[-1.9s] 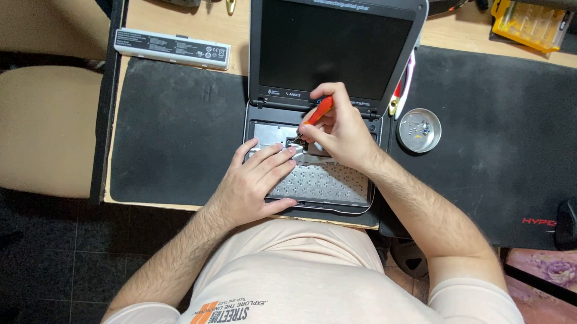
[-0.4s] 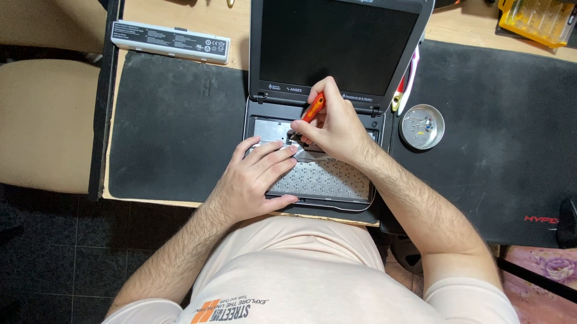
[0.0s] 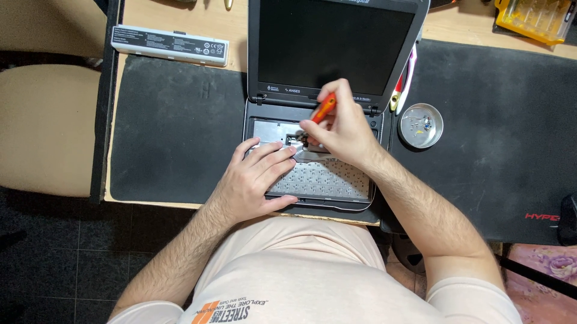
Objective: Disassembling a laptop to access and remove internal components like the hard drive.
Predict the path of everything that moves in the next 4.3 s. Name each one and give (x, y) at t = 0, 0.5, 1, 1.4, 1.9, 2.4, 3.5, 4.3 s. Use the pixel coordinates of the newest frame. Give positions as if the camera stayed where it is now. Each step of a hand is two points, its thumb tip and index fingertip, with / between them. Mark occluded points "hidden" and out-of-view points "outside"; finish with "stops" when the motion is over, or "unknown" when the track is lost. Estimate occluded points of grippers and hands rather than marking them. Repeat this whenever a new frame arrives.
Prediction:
orange-red screwdriver: (320, 112) (325, 117) (329, 111) (360, 119) (380, 115) (374, 119) (400, 169) (400, 169)
laptop keyboard: (316, 180) (316, 180) (316, 180) (316, 180) (310, 179) (206, 146) (188, 140) (188, 140)
left hand: (299, 199)/(295, 163) (299, 199)/(295, 164) (299, 199)/(295, 165) (298, 202)/(295, 163) (289, 207)/(283, 169) (214, 182)/(173, 157) (287, 158)/(264, 114) (300, 160)/(286, 144)
right hand: (306, 125)/(318, 98) (311, 128)/(326, 102) (312, 124)/(325, 95) (346, 132)/(345, 102) (364, 124)/(362, 106) (356, 127)/(359, 101) (347, 188)/(357, 157) (327, 178)/(330, 166)

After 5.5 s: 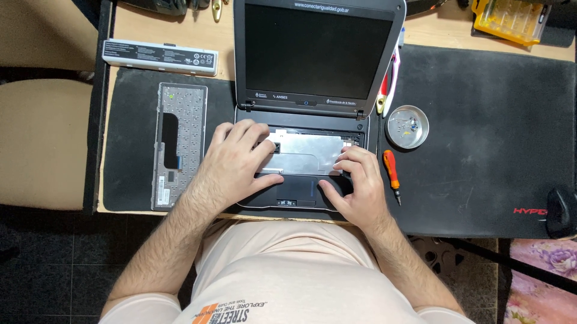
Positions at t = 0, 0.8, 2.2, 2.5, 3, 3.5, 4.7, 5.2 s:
orange-red screwdriver: (392, 174) (392, 174) (392, 174) (392, 174) (392, 174) (392, 174) (387, 158) (396, 164)
laptop keyboard: (179, 147) (179, 147) hidden hidden (175, 126) (135, 140) stops
silver metal cover plate: (302, 154) (300, 173) (187, 141) (186, 142) (165, 125) hidden hidden hidden
left hand: (282, 179)/(269, 151) (277, 197)/(289, 138) (156, 166)/(155, 152) (171, 165)/(156, 156) (181, 172)/(168, 147) (125, 153)/(102, 138) (230, 154)/(213, 132) (233, 161)/(238, 127)
right hand: (321, 180)/(333, 167) (345, 188)/(364, 164) (285, 176)/(282, 150) (283, 177)/(281, 152) (284, 179)/(279, 156) (282, 182)/(276, 160) (390, 163)/(396, 156) (397, 169)/(393, 157)

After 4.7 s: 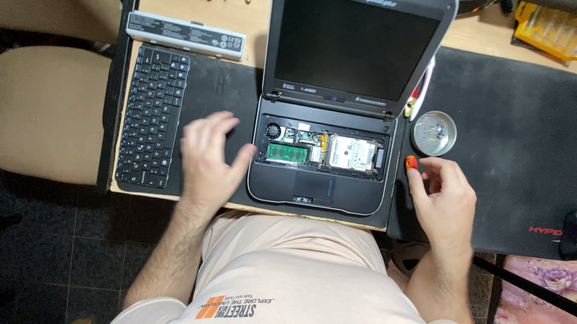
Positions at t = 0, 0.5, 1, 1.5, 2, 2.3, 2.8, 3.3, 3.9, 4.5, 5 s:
orange-red screwdriver: (412, 165) (420, 172) (416, 164) (424, 143) (415, 145) (414, 148) (415, 152) (414, 152) (415, 152) (414, 152) (411, 157)
open dark grey laptop: (330, 106) (330, 106) (330, 107) (330, 121) stops
left hand: (252, 145)/(237, 121) (253, 152)/(262, 118) (257, 146)/(272, 113) (252, 144)/(259, 126) (264, 141)/(266, 125) (267, 141)/(268, 126) (271, 142)/(269, 128) stops
right hand: (413, 170)/(421, 164) (418, 176)/(416, 164) (414, 164)/(399, 157) (409, 148)/(419, 145) (400, 142)/(412, 135) (397, 144)/(405, 141) (407, 151)/(413, 144) (409, 153)/(416, 145) (410, 153)/(418, 146) (407, 153)/(420, 145) (414, 155)/(405, 151)

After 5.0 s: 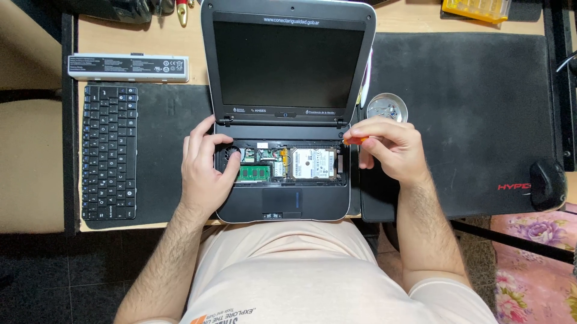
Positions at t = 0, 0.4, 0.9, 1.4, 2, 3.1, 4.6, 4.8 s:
orange-red screwdriver: (355, 140) (358, 134) (361, 133) (364, 135) (360, 132) (358, 133) (428, 103) (437, 97)
right hand: (364, 138)/(355, 136) (368, 127)/(366, 110) (373, 126)/(364, 115) (366, 139)/(367, 125) (377, 120)/(352, 121) (373, 126)/(348, 119) (452, 93)/(442, 86) (418, 93)/(429, 84)

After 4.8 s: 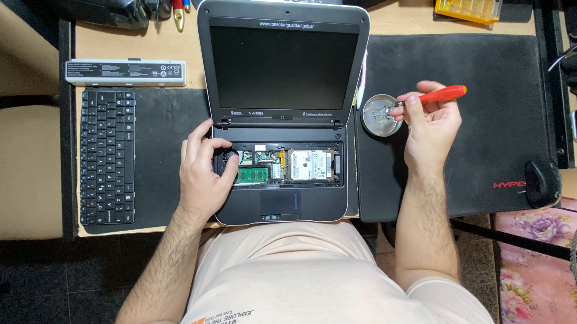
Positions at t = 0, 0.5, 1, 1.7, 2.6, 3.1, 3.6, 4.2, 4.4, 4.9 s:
orange-red screwdriver: (430, 97) (435, 95) (308, 124) (275, 141) (283, 138) (278, 143) (272, 142) (265, 149) (266, 145) (267, 142)
left hand: (233, 156)/(228, 147) (233, 156)/(228, 147) (234, 156)/(228, 146) (235, 156)/(229, 146) (240, 251)/(305, 231) (233, 221)/(258, 213) (211, 235)/(204, 216) (215, 222)/(210, 210) (214, 224)/(211, 216) (214, 226)/(211, 230)
right hand: (411, 93)/(422, 84) (420, 93)/(419, 93) (297, 139)/(302, 98) (273, 147)/(266, 131) (272, 143)/(279, 129) (275, 146)/(267, 125) (270, 147)/(268, 129) (274, 144)/(265, 144) (269, 144)/(257, 139) (273, 137)/(253, 129)

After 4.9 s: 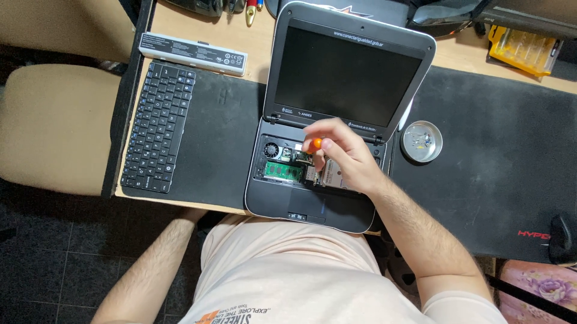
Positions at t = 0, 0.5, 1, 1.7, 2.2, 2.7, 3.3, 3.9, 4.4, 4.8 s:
orange-red screwdriver: (315, 145) (321, 147) (323, 146) (325, 147) (322, 141) (321, 144) (331, 136) (454, 120) (459, 114) (367, 143)
left hand: (231, 216)/(226, 220) (229, 222)/(220, 239) (233, 232)/(222, 236) (274, 85)/(277, 78) (278, 87)/(277, 81) (279, 87)/(275, 84) (282, 89)/(277, 75) (272, 82)/(268, 88) (264, 78)/(254, 101) (265, 78)/(270, 91)
right hand: (323, 141)/(304, 131) (315, 148)/(316, 138) (323, 145)/(315, 147) (320, 148)/(319, 142) (326, 143)/(308, 125) (313, 150)/(311, 138) (329, 140)/(322, 118) (433, 129)/(432, 130) (436, 119)/(436, 125) (348, 149)/(357, 133)

